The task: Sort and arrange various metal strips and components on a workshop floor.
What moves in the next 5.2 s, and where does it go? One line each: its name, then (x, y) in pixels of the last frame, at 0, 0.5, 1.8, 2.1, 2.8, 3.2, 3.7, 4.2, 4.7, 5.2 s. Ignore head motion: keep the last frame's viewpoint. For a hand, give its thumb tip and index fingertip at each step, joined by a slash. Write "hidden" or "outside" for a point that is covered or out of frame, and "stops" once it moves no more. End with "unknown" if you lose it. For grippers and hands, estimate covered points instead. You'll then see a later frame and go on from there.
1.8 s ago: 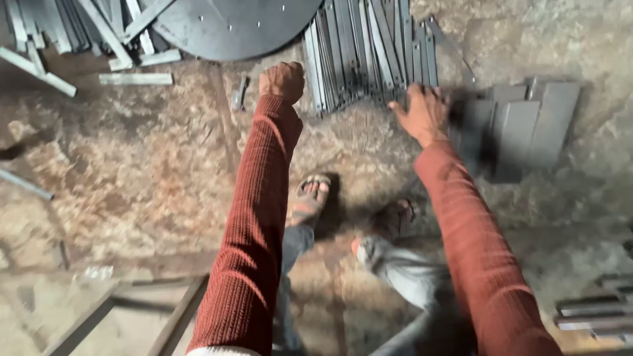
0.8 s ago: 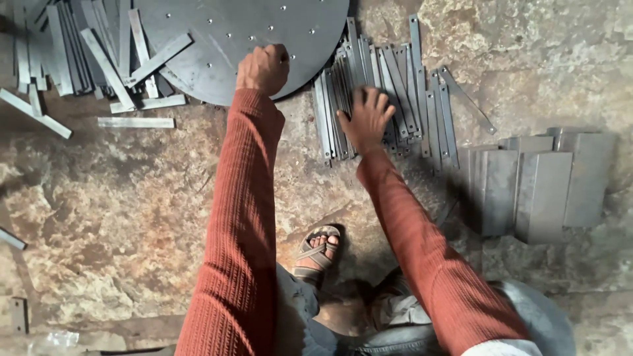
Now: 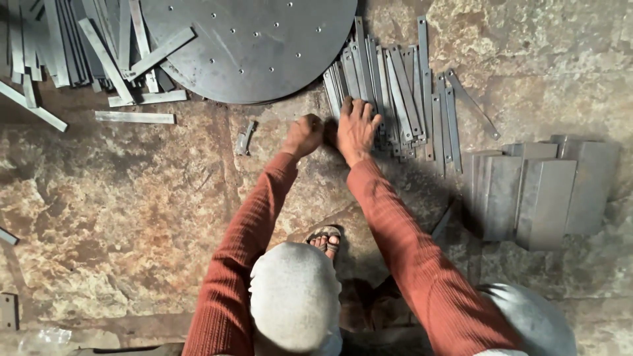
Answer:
large bundle of flat metal strips with holes: (335, 107) (330, 118) (354, 138) (365, 146) (422, 167) (416, 160) outside outside outside outside
left hand: (321, 123)/(317, 120) (325, 124)/(320, 125) (343, 136)/(326, 131) (349, 138)/(333, 129) (393, 147)/(386, 127) (406, 152)/(395, 116) (546, 214)/(545, 188) outside outside outside
right hand: (345, 122)/(349, 98) (340, 143)/(342, 123) (332, 154)/(340, 151) (337, 158)/(346, 147) (369, 140)/(366, 130) (385, 138)/(373, 129) (460, 161)/(462, 147) outside (608, 214)/outside (591, 202)/(621, 196)

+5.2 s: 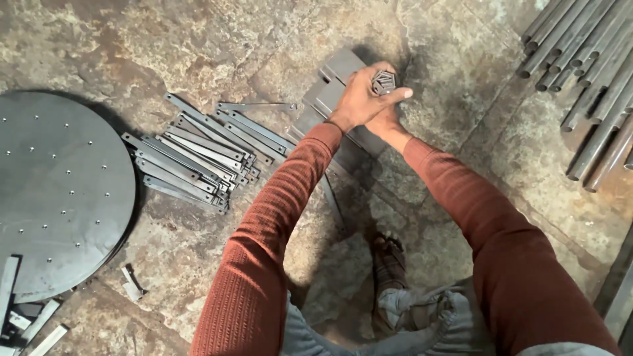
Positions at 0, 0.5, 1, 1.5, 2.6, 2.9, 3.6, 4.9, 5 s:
large bundle of flat metal strips with holes: (383, 85) (375, 72) (363, 58) (364, 72) (335, 99) (332, 104) (330, 100) (335, 103) (334, 103)
left hand: (410, 94)/(391, 81) (400, 77)/(380, 76) (389, 63)/(374, 53) (387, 69)/(369, 54) (357, 105)/(342, 97) (355, 118)/(341, 94) (349, 117)/(331, 98) (350, 120)/(335, 102) (350, 121)/(333, 103)
right hand: (359, 102)/(363, 85) (355, 100)/(358, 80) (348, 106)/(350, 85) (343, 100)/(345, 81) (362, 78)/(359, 63) (337, 114)/(321, 93) (324, 112)/(321, 96) (338, 121)/(321, 99) (337, 119)/(325, 100)

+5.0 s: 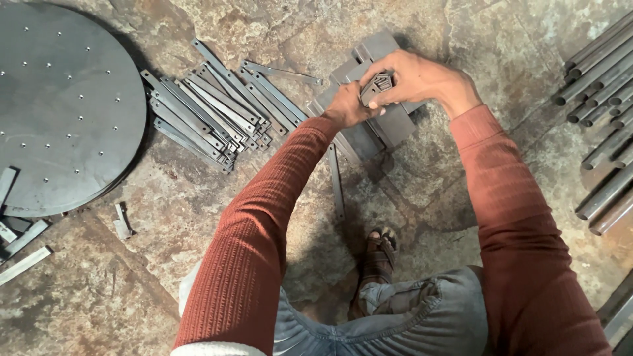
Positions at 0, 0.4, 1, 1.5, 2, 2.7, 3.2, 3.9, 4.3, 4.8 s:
large bundle of flat metal strips with holes: (372, 91) (374, 88) (372, 91) (374, 88) (374, 87) (372, 83) (375, 81) (376, 80) (367, 93) (372, 107)
left hand: (382, 113)/(367, 92) (373, 116)/(355, 92) (368, 117)/(355, 91) (369, 114)/(356, 92) (369, 115)/(357, 91) (366, 114)/(361, 87) (368, 110)/(359, 83) (369, 111)/(355, 92) (310, 104)/(303, 73) (226, 119)/(224, 97)
right hand: (374, 107)/(366, 85) (378, 99)/(371, 80) (377, 109)/(363, 76) (367, 105)/(362, 89) (363, 104)/(364, 92) (366, 93)/(363, 86) (365, 94)/(364, 85) (365, 94)/(365, 81) (366, 95)/(364, 82) (364, 108)/(366, 93)

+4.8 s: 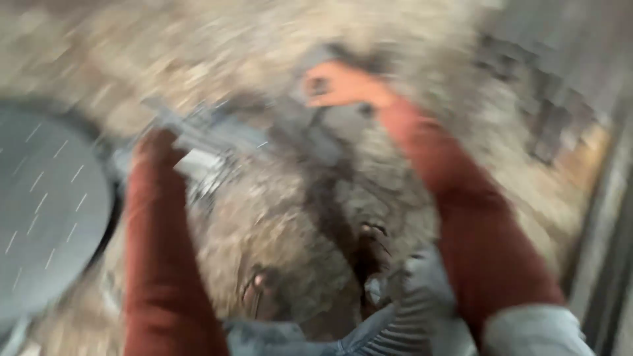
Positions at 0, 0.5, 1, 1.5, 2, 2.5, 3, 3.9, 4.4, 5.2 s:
large bundle of flat metal strips with holes: (318, 104) (301, 114) (299, 113) (274, 113) (264, 108) (256, 113) (261, 109) (264, 110) (285, 99) (292, 95)
left hand: (189, 152)/(182, 133) (203, 139)/(193, 124) (191, 133)/(182, 115) (150, 134)/(136, 119) (150, 127)/(139, 111) (135, 153)/(149, 117) (134, 157)/(148, 145) (153, 125)/(141, 108) (163, 139)/(152, 129) (297, 115)/(294, 95)
right hand: (310, 106)/(309, 94) (291, 96)/(298, 90) (282, 85)/(293, 85) (246, 78)/(252, 74) (237, 79)/(244, 76) (232, 81)/(240, 79) (236, 80)/(245, 76) (234, 86)/(244, 78) (263, 80)/(274, 74) (276, 104)/(288, 89)

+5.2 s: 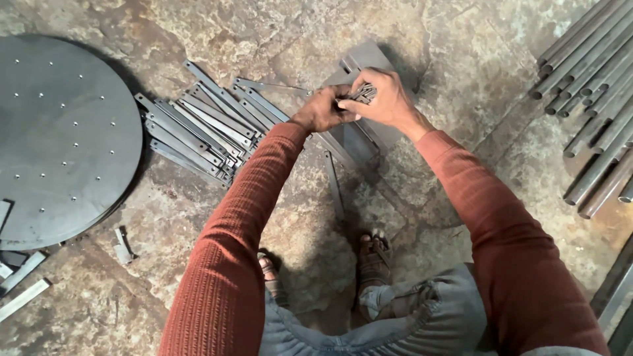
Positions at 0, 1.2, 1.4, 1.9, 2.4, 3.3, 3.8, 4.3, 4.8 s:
large bundle of flat metal strips with holes: (358, 98) (351, 99) (348, 101) (345, 104) (350, 103) (346, 102) (346, 99) (356, 94) (358, 98)
small bundle of flat metal strips with holes: hidden hidden hidden hidden (183, 151) (179, 158) (181, 154) (182, 154) (235, 121)
left hand: (357, 118)/(357, 98) (352, 120)/(350, 97) (294, 111)/(288, 91) (174, 153)/(177, 137) (188, 175)/(196, 146) (175, 168)/(187, 159) (186, 170)/(186, 172) (178, 178)/(186, 170) (247, 124)/(239, 120)
right hand: (343, 105)/(359, 91) (337, 94)/(344, 89) (337, 83)/(349, 80) (337, 84)/(347, 85) (346, 88)/(354, 89) (343, 87)/(351, 86) (343, 88)/(351, 88) (352, 81)/(361, 84) (353, 80)/(362, 82)

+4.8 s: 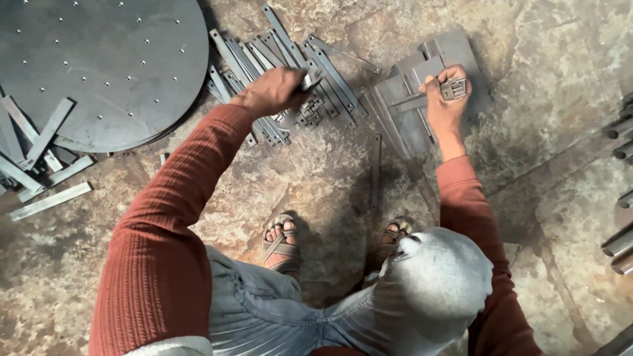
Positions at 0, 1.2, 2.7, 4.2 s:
large bundle of flat metal strips with holes: (430, 97) (424, 100) (449, 84) (447, 86)
small bundle of flat metal strips with holes: (301, 89) (367, 113) (422, 72) (430, 76)
left hand: (311, 95)/(304, 88) (376, 124)/(363, 118) (415, 83)/(424, 64) (433, 105)/(450, 58)
right hand: (431, 77)/(441, 82) (417, 82)/(432, 90) (424, 75)/(441, 82) (413, 88)/(443, 78)

